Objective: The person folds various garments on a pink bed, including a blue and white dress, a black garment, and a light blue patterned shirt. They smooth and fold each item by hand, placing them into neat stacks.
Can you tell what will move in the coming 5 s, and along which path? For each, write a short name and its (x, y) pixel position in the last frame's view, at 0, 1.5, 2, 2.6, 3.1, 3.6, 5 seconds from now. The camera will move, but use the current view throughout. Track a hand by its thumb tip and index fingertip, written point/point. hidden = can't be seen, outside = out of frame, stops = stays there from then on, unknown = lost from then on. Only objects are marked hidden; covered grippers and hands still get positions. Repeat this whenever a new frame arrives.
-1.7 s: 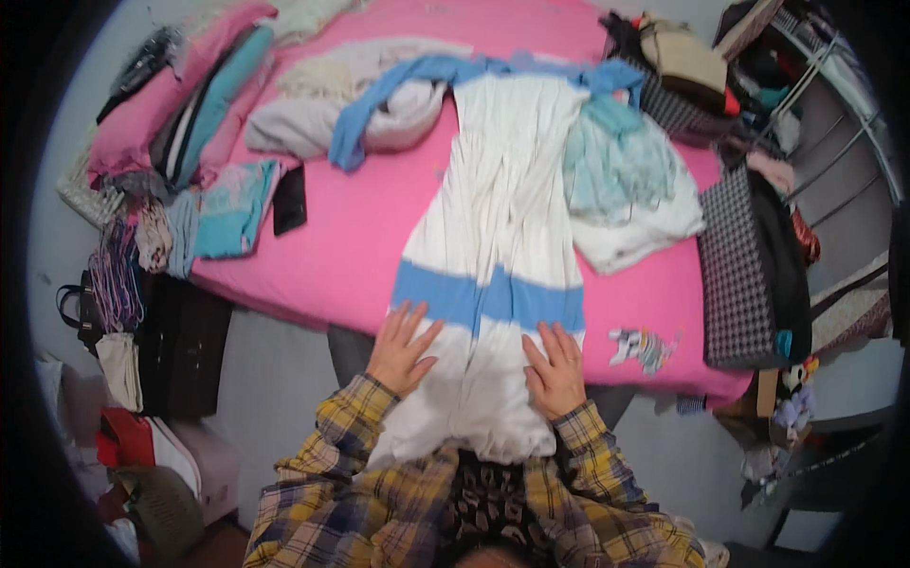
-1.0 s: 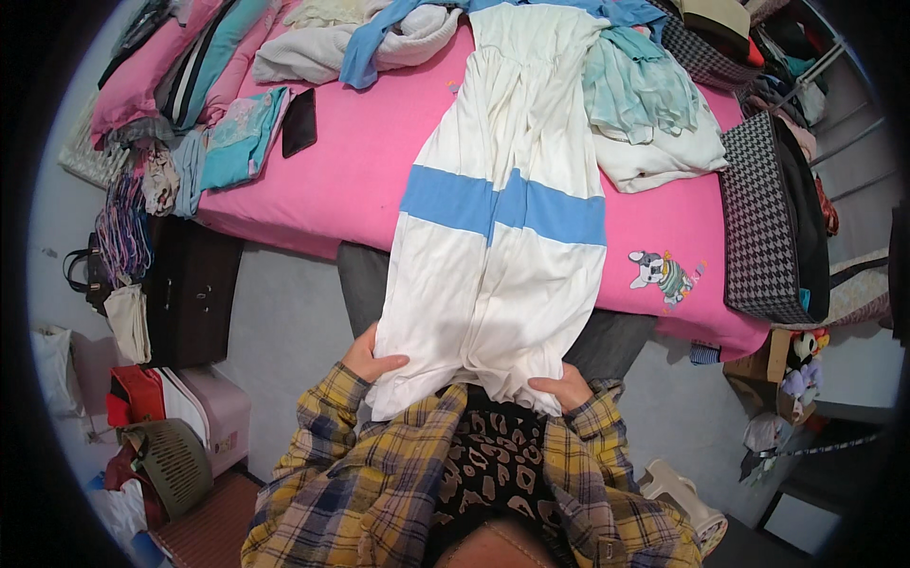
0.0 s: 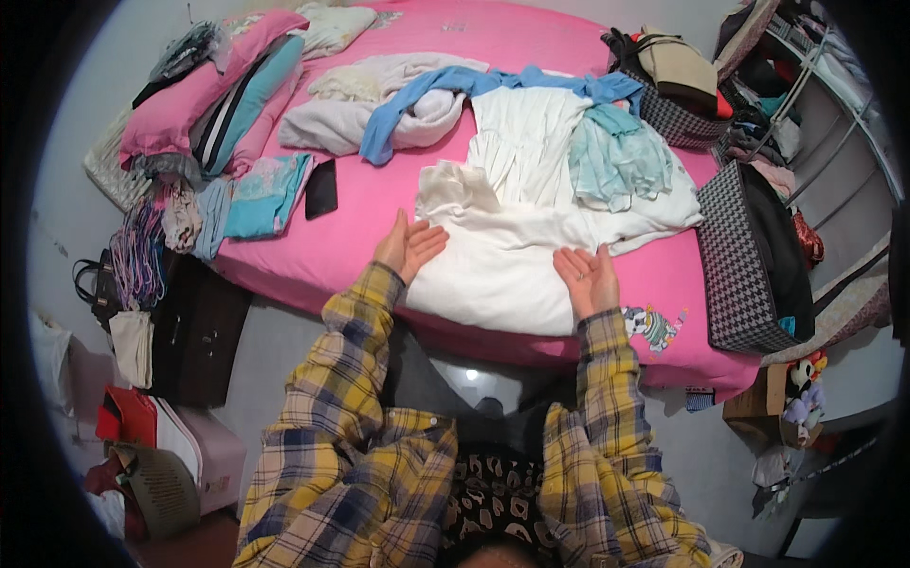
blue and white dress: (512, 206) (506, 232) (502, 208) (516, 206) (490, 195) (481, 193) (503, 201)
left hand: (398, 212)/(429, 224) (389, 362)/(406, 346) (422, 248)/(418, 242) (464, 141)/(455, 142) (381, 118)/(396, 114) (361, 72)/(361, 67) (438, 134)/(439, 128)
right hand: (605, 247)/(576, 249) (588, 389)/(573, 371) (563, 264)/(569, 259) (576, 272)/(574, 270) (481, 152)/(484, 130) (464, 164)/(470, 139) (623, 137)/(619, 134)

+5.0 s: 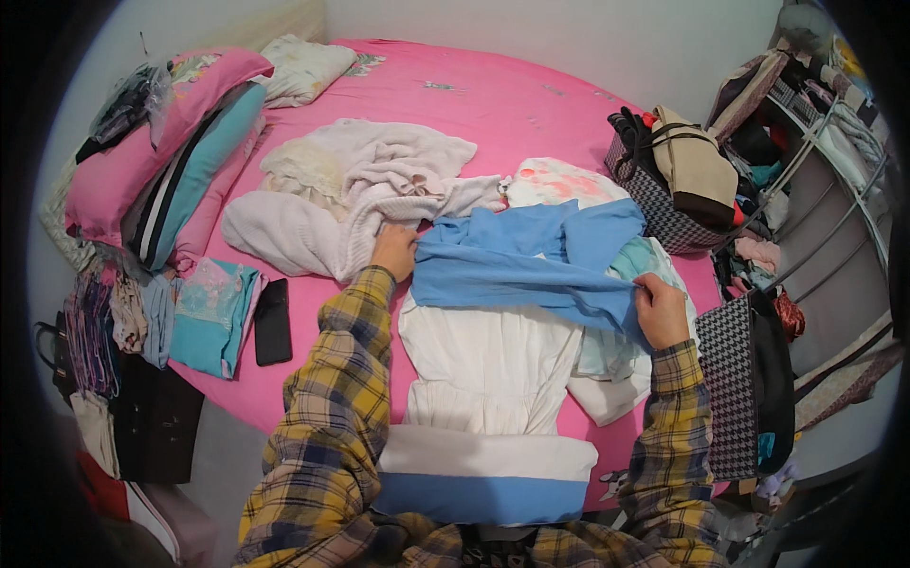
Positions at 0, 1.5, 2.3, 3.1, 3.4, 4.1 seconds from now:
blue and white dress: (491, 355) (515, 346) (523, 348) (515, 351) (519, 352) (507, 353)
left hand: (415, 247)/(417, 238) (537, 263)/(543, 252) (535, 254)/(535, 251) (543, 268)/(544, 261) (548, 264)/(547, 260) (508, 300)/(516, 275)
right hand: (642, 291)/(638, 285) (675, 270)/(685, 270) (632, 289)/(635, 285) (590, 301)/(594, 295) (600, 309)/(604, 307) (635, 312)/(646, 308)

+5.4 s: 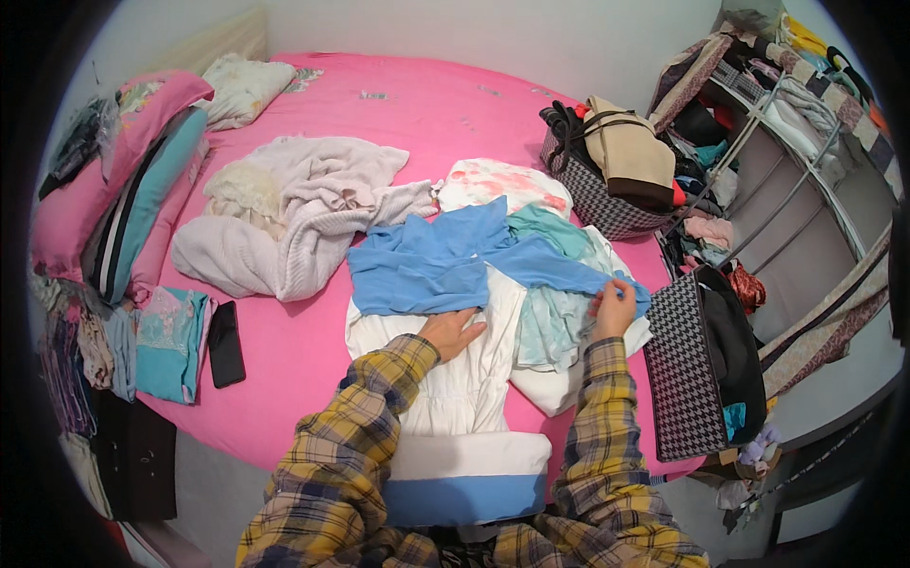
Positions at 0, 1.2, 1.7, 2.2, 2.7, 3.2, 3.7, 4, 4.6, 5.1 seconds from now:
blue and white dress: (452, 362) (434, 362) (430, 363) (423, 363) (420, 364) (418, 363) (419, 363) (436, 372) (430, 385) (431, 388)
left hand: (481, 331)/(477, 309) (411, 288)/(397, 276) (368, 263)/(374, 251) (311, 296)/(301, 278) (280, 271)/(260, 244) (280, 282)/(249, 258) (393, 286)/(371, 253) (405, 332)/(406, 302) (333, 501)/(310, 476) (353, 506)/(353, 482)
right hand: (604, 282)/(606, 279) (448, 344)/(441, 338) (456, 331)/(434, 307) (475, 311)/(481, 291) (480, 316)/(481, 298) (433, 326)/(431, 317) (405, 345)/(402, 306) (540, 414)/(546, 388) (522, 492)/(518, 476) (505, 510)/(546, 468)

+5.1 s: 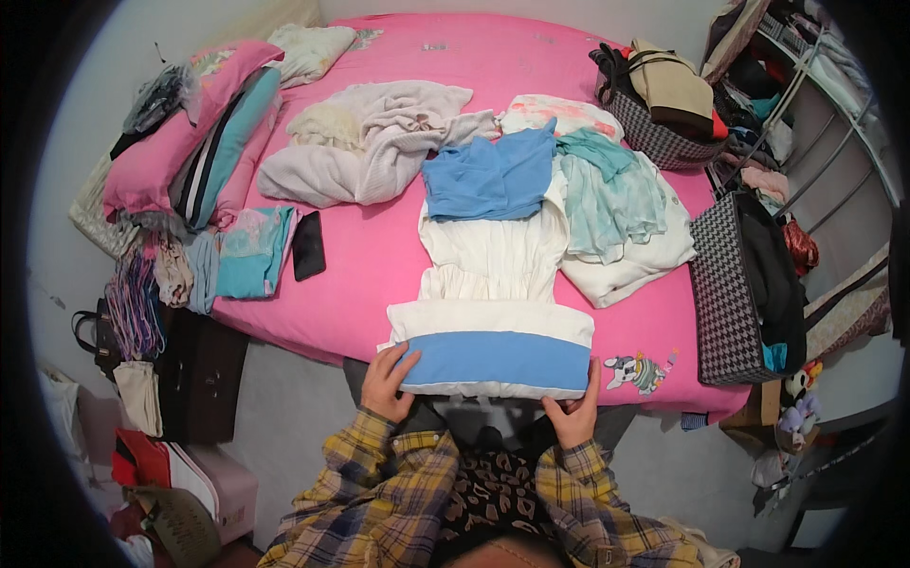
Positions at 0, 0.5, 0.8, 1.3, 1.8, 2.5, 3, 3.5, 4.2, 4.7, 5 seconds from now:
blue and white dress: (492, 267) (489, 231) (482, 217) (479, 232) (469, 291) (477, 263) (478, 264) (478, 272) (352, 172) (244, 248) (248, 249)
left hand: (409, 384)/(413, 354) (399, 233)/(385, 214) (425, 276)/(421, 250) (429, 290)/(446, 261) (404, 313)/(418, 278) (459, 278)/(453, 248) (483, 253)/(481, 227) (451, 302)/(453, 300) (336, 188)/(336, 175) (238, 269)/(244, 262) (237, 288)/(247, 280)
right hand: (549, 397)/(591, 359) (571, 281)/(595, 242) (544, 310)/(540, 270) (533, 290)/(520, 266) (549, 325)/(553, 287) (525, 272)/(531, 248) (527, 261)/(530, 235) (569, 292)/(590, 282) (587, 299)/(594, 288) (577, 306)/(590, 294) (568, 296)/(592, 280)

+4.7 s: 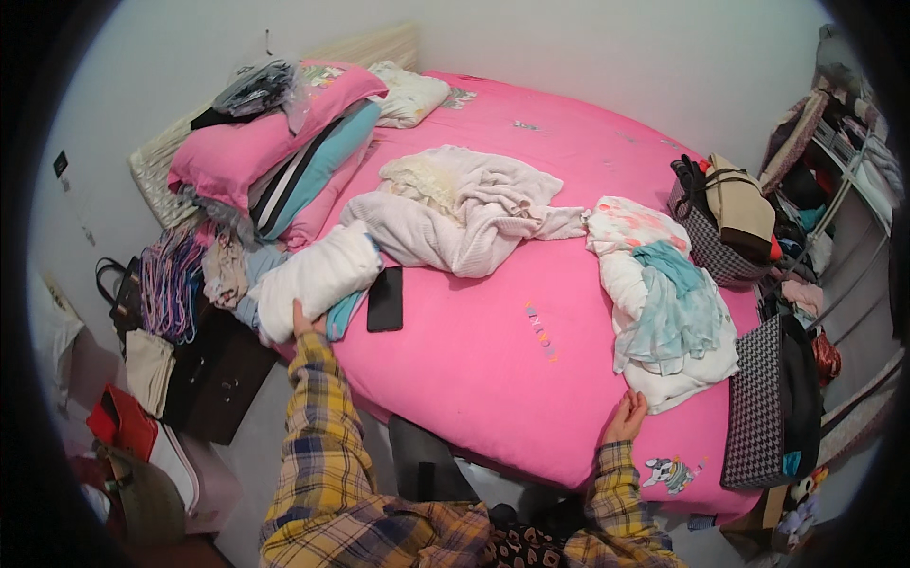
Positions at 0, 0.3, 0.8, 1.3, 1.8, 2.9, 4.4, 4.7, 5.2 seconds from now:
blue and white dress: (316, 280) (321, 282) (367, 321) stops
sheer light blue patterned shirt: (673, 312) (673, 312) (660, 326) (550, 437) (554, 405) (548, 387) (567, 389) (616, 396) (682, 293)
left hand: (295, 294)/(302, 288) (291, 313)/(300, 308) (404, 426)/(417, 421) (503, 442)/(512, 409) (527, 356)/(546, 328) (510, 457)/(515, 430) (559, 396)/(553, 384) (523, 283)/(521, 274) outside
right hand: (626, 402)/(639, 393) (621, 393)/(644, 380) (609, 356)/(613, 352) (496, 508)/(491, 495) (623, 367)/(628, 353) (606, 455)/(620, 426) (654, 394)/(661, 391) (756, 364)/(761, 358) unknown

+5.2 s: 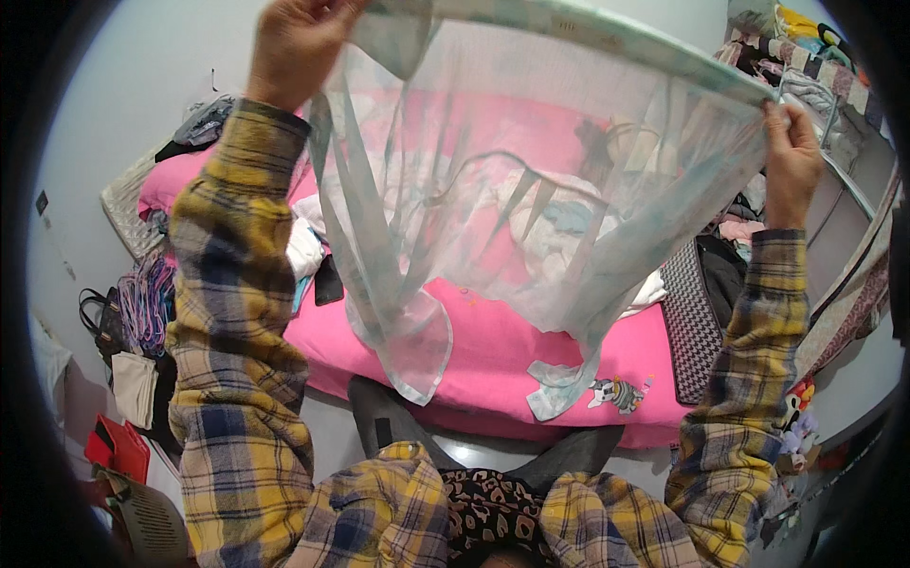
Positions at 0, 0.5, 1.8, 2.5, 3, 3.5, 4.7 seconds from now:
sheer light blue patterned shirt: (512, 185) (536, 158) (465, 347) (463, 358) stops
left hand: outside outside (409, 330)/(412, 315) (405, 325)/(406, 312) (430, 307)/(424, 297) (410, 312)/(412, 301) (418, 290)/(416, 292)

